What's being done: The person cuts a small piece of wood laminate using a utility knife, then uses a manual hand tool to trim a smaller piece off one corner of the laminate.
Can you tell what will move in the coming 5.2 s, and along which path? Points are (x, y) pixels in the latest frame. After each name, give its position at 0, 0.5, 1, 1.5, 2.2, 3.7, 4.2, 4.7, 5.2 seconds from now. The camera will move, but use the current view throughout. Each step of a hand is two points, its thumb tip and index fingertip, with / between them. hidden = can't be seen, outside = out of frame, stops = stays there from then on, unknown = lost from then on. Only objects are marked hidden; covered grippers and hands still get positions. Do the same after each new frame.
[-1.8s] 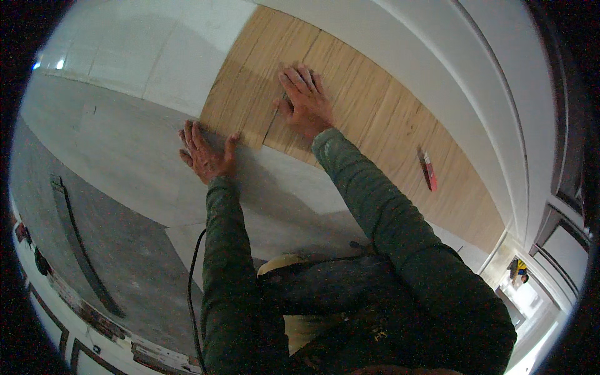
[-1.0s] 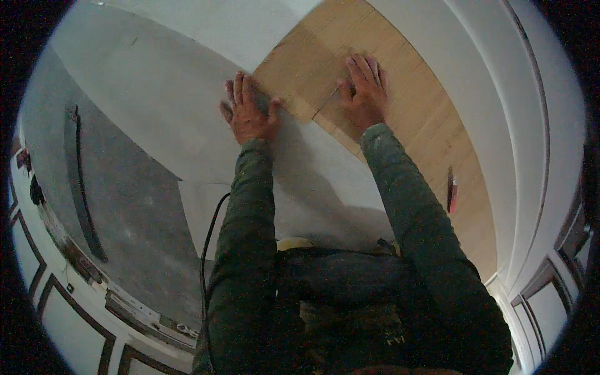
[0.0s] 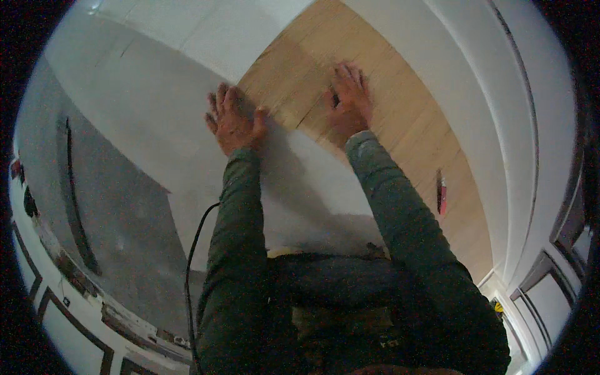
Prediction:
grey plank offcut: (193, 225) (193, 225) (193, 225) (193, 225) (193, 225) (193, 225) (200, 217) (165, 224) (273, 156)
right hand: (327, 90)/(333, 70) (325, 90)/(332, 71) (328, 92)/(334, 74) (335, 86)/(339, 68) (333, 88)/(336, 72) (357, 94)/(356, 73) (416, 232)/(417, 219) (369, 231)/(366, 223) (321, 168)/(321, 171)

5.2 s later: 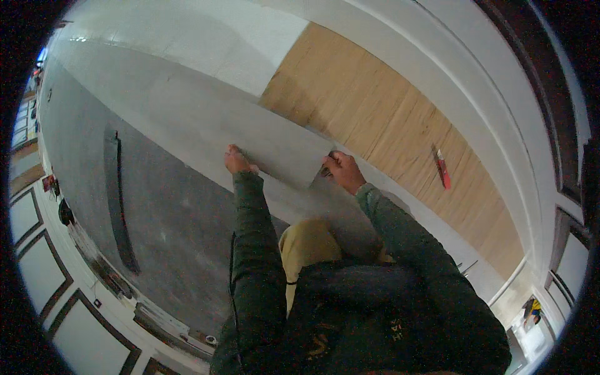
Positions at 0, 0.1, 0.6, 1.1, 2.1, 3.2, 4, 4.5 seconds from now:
grey plank offcut: (279, 148) (269, 149) (271, 142) (269, 136) (275, 132) (274, 123) (271, 120) (272, 117)
left hand: (230, 145)/(237, 144) (220, 146)/(225, 149) (229, 141)/(208, 144) (236, 135)/(205, 128) (236, 130)/(210, 126) (226, 123)/(207, 123) (232, 103)/(210, 111) (229, 107)/(209, 114)
right hand: (324, 160)/(326, 163) (311, 157)/(314, 164) (309, 155)/(312, 164) (332, 110)/(336, 98) (321, 146)/(317, 111) (318, 150)/(317, 112) stops

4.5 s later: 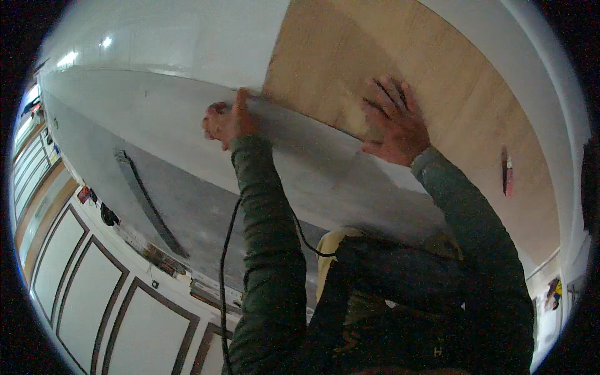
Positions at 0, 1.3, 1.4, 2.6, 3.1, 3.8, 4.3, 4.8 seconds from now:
left hand: (245, 95)/(223, 106) (236, 89)/(218, 105) (236, 90)/(219, 105) (251, 99)/(230, 109) (249, 97)/(229, 108) (242, 90)/(223, 96) (315, 112)/(272, 106) (317, 107)/(273, 102)
right hand: (367, 148)/(363, 103) (364, 142)/(358, 99) (363, 142)/(358, 100) (374, 149)/(369, 106) (367, 149)/(364, 105) (365, 142)/(364, 100) (362, 135)/(357, 93) (399, 121)/(393, 97)

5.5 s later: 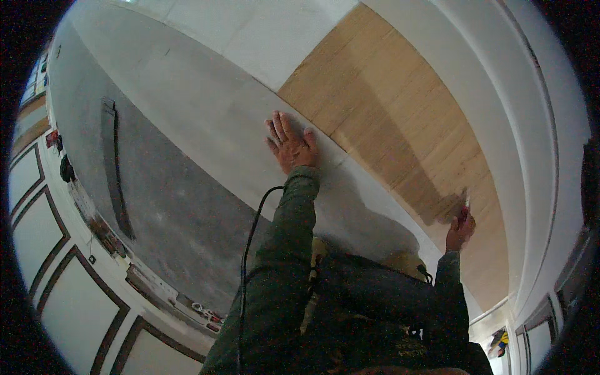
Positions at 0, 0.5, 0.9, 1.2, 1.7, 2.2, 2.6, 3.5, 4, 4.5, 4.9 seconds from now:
grey plank offcut: (286, 134) (283, 135) (273, 128) (273, 128) (273, 128) (273, 128) (273, 128) (273, 128) (273, 128) (283, 141) (280, 140)
red utility knife: (464, 212) (426, 165) (322, 113) (289, 107) (290, 104) (286, 105) (275, 78) (274, 86) (327, 117) (338, 142) (337, 143)
left hand: (307, 129)/(283, 114) (293, 123)/(278, 112) (292, 121)/(271, 106) (295, 124)/(270, 108) unknown
right hand: (459, 218)/(469, 209) (420, 177)/(423, 162) (325, 127)/(329, 121) (296, 119)/(303, 116) (294, 116)/(306, 123) (292, 117)/(304, 123) (279, 100)/(283, 87) (286, 104)/(283, 89) (321, 131)/(333, 121) (329, 155)/(344, 142) (326, 155)/(341, 146)

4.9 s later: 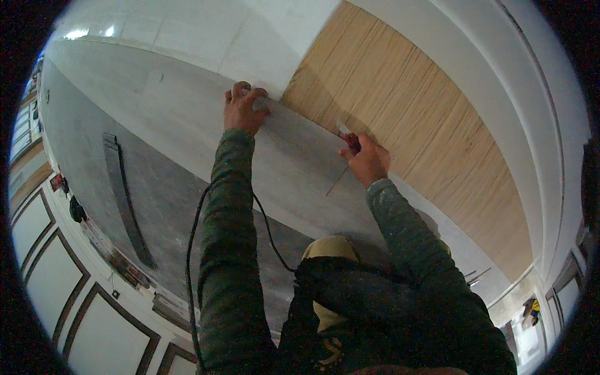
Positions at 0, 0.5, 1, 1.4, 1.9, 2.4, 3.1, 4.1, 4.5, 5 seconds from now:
grey plank offcut: (293, 143) (297, 140) (295, 141) (294, 141) (291, 141) (290, 142) (289, 140) (281, 143) stops
left hand: (268, 111)/(264, 94) (263, 104)/(263, 92) (262, 100)/(264, 94) (263, 100)/(260, 91) (262, 102)/(256, 89) (259, 105)/(260, 94) (260, 104)/(250, 88) (254, 105)/(247, 89) (256, 103)/(245, 87) (255, 99)/(246, 83)
right hand: (339, 152)/(352, 141) (341, 150)/(354, 141) (339, 151)/(352, 142) (341, 150)/(354, 142) (339, 150)/(354, 141) (338, 150)/(351, 141) (339, 150)/(353, 142) (338, 149)/(349, 139) (339, 150)/(358, 147) (340, 147)/(364, 147)

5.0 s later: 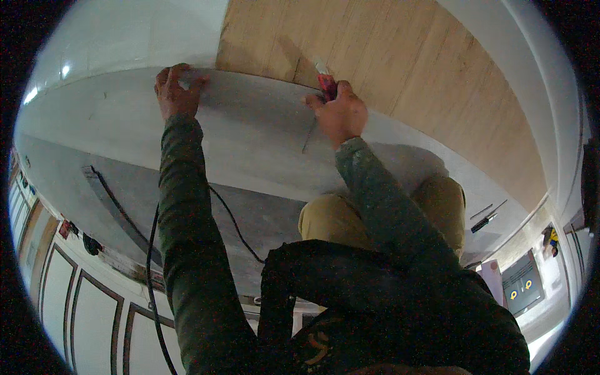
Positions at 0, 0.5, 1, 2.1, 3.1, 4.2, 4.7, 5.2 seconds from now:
red utility knife: (326, 84) (327, 87) (336, 91) (257, 75) (250, 81) (271, 90) (290, 97) (305, 97)
left hand: (204, 79)/(189, 67) (216, 85)/(192, 81) (248, 81)/(218, 84) (263, 79)/(233, 78) (261, 84)/(231, 82) (242, 87)/(218, 85) (235, 88)/(212, 86) (236, 87)/(213, 83)
right hand: (307, 100)/(335, 93) (303, 101)/(328, 94) (317, 104)/(337, 95) (258, 79)/(277, 81) (251, 85)/(277, 91) (273, 92)/(295, 99) (291, 100)/(312, 106) (305, 101)/(325, 104)

